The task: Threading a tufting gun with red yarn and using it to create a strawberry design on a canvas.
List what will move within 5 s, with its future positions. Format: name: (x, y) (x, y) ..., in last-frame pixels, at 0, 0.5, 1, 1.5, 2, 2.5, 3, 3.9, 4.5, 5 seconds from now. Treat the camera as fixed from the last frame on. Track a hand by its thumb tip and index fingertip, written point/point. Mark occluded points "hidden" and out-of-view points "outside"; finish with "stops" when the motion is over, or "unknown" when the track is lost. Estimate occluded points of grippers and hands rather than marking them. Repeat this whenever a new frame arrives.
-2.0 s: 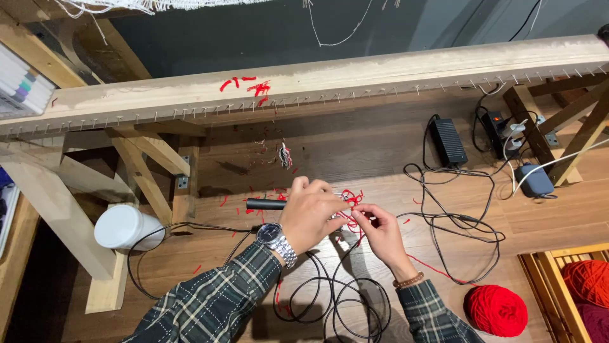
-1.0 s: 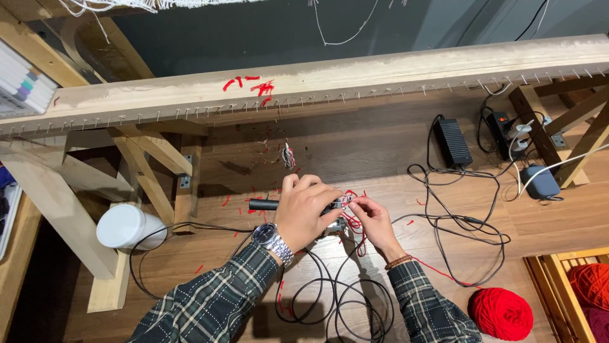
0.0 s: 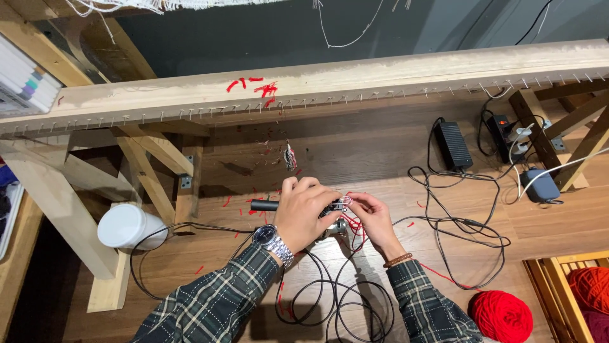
strand of red yarn: (354, 221) (360, 202) (359, 195) (358, 204) (359, 214) (356, 217) stops
wire threader with yarn tassel: (289, 156) (289, 156) (289, 156) (302, 176) hidden hidden hidden hidden hidden hidden
left hand: (339, 214)/(340, 196) (330, 183)/(327, 175) (298, 130)/(281, 117) (311, 160)/(320, 152) (312, 194)/(321, 187) (317, 200)/(320, 195) (316, 198)/(318, 195) (323, 204)/(325, 191) (319, 194)/(328, 188) (341, 206)/(345, 188)
right hand: (345, 202)/(348, 190) (387, 167)/(389, 156) (382, 119)/(388, 118) (380, 152)/(383, 140) (377, 191)/(373, 183) (355, 202)/(352, 199) (350, 203)/(346, 197) (349, 201)/(347, 193) (348, 204)/(347, 191) (367, 200)/(366, 195)

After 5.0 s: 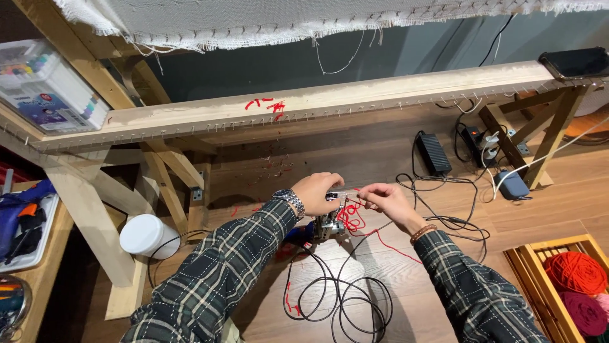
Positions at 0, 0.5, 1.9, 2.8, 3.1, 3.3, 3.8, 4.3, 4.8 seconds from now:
wire threader with yarn tassel: hidden hidden hidden hidden hidden hidden hidden (279, 196) (237, 198)
left hand: (338, 201)/(341, 187) (361, 195)/(361, 194) (361, 192)/(359, 191) (328, 198)/(329, 194) (327, 196)/(329, 194) (327, 195)/(328, 194) (317, 195)/(318, 195) (278, 193)/(280, 193) (234, 194)/(235, 195)
right hand: (360, 196)/(359, 192) (380, 196)/(378, 183) (373, 193)/(366, 190) (355, 200)/(347, 199) (359, 199)/(350, 199) (359, 199)/(350, 198) (352, 199)/(344, 197) stops

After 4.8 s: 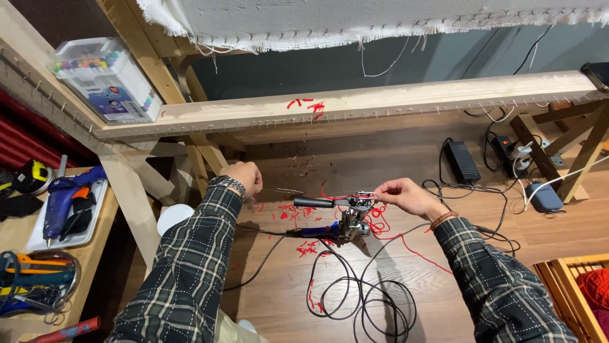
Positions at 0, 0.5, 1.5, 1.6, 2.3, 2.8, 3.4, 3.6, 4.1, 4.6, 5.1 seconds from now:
tufting gun with blue handle: (352, 219) (352, 219) (352, 219) (352, 219) (352, 219) (352, 219) (352, 219) (352, 219) (354, 220) (347, 210) (384, 175)
wire threader with yarn tassel: (261, 193) (298, 183) (332, 164) (331, 165) (305, 124) (366, 50) (342, 75) stops
left hand: (260, 189)/(261, 190) (305, 170)/(307, 166) (331, 152)/(333, 146) (331, 151)/(334, 144) (308, 134)/(309, 127) (303, 129)/(305, 127) (337, 196)/(335, 182) (346, 212)/(343, 188) (343, 207)/(344, 194) (331, 180)/(332, 169) (285, 145)/(289, 148)
right hand: (375, 199)/(372, 195) (358, 158)/(360, 148) (355, 109)/(357, 100) (352, 106)/(356, 97) (373, 57)/(376, 54) outside (415, 36)/(417, 42) (445, 91)/(442, 96) (449, 165)/(450, 172) (443, 193)/(441, 199) (404, 228)/(385, 208)

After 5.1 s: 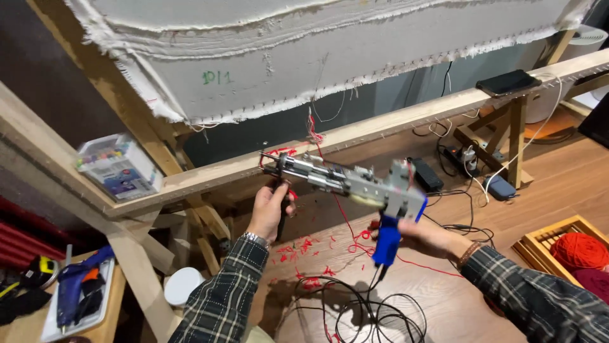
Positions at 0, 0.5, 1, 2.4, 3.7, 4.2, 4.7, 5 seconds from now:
tufting gun with blue handle: (366, 189) (352, 169) (347, 165) (340, 170) (351, 169) (360, 181) (350, 172) (356, 158)
strand of red yarn: (348, 224) (348, 224) (348, 224) (348, 224) (348, 224) (331, 234) (313, 215) (313, 215)
left hand: (285, 185)/(288, 187) (269, 180)/(271, 186) (286, 182)/(288, 184) (298, 185)/(297, 194) (295, 183)/(296, 178) (296, 182)/(296, 180) (282, 181)/(285, 180) (294, 196)/(306, 177)
right hand: (393, 225)/(375, 216) (379, 200)/(372, 199) (370, 196)/(380, 204) (369, 209)/(373, 209) (344, 246)/(340, 223) (346, 260)/(342, 253) (417, 240)/(385, 220) (383, 191)/(385, 197)

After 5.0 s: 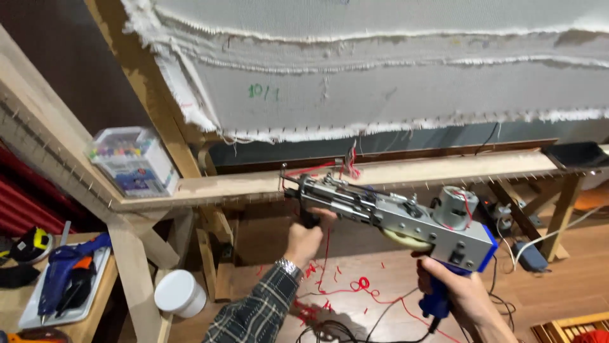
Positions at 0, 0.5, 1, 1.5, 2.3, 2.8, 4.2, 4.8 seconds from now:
tufting gun with blue handle: (404, 224) (433, 183) outside hidden hidden hidden hidden hidden
left hand: (316, 233)/(333, 215) (371, 203)/(377, 202) outside unknown
right hand: (422, 260)/(422, 266) (477, 226)/(493, 233) outside unknown

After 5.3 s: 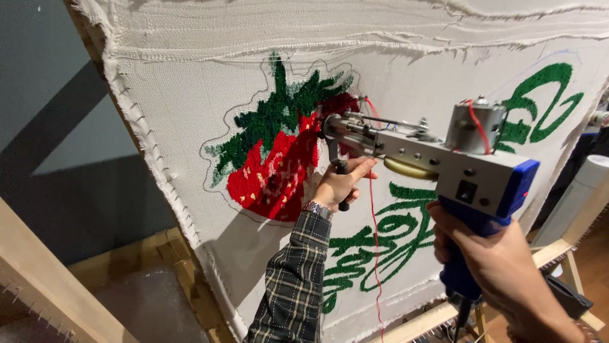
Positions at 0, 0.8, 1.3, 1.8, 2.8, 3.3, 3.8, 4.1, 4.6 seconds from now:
tufting gun with blue handle: (433, 158) (433, 158) (434, 154) (441, 155) (503, 168) (492, 179) (497, 177) (495, 179) (493, 182)
left hand: (372, 161)/(377, 161) (375, 161)/(376, 161) (374, 161)/(377, 158) (378, 154)/(380, 155) (416, 184)/(422, 183) (399, 195)/(387, 187) (324, 137)/(321, 132) (341, 171)/(340, 166) (321, 136)/(318, 132)
right hand: (434, 213)/(434, 216) (437, 211)/(434, 210) (437, 209)/(427, 207) (445, 209)/(433, 204) (517, 234)/(500, 222) (506, 237)/(491, 227) (515, 240)/(498, 227) (516, 239)/(498, 227) (513, 245)/(497, 232)

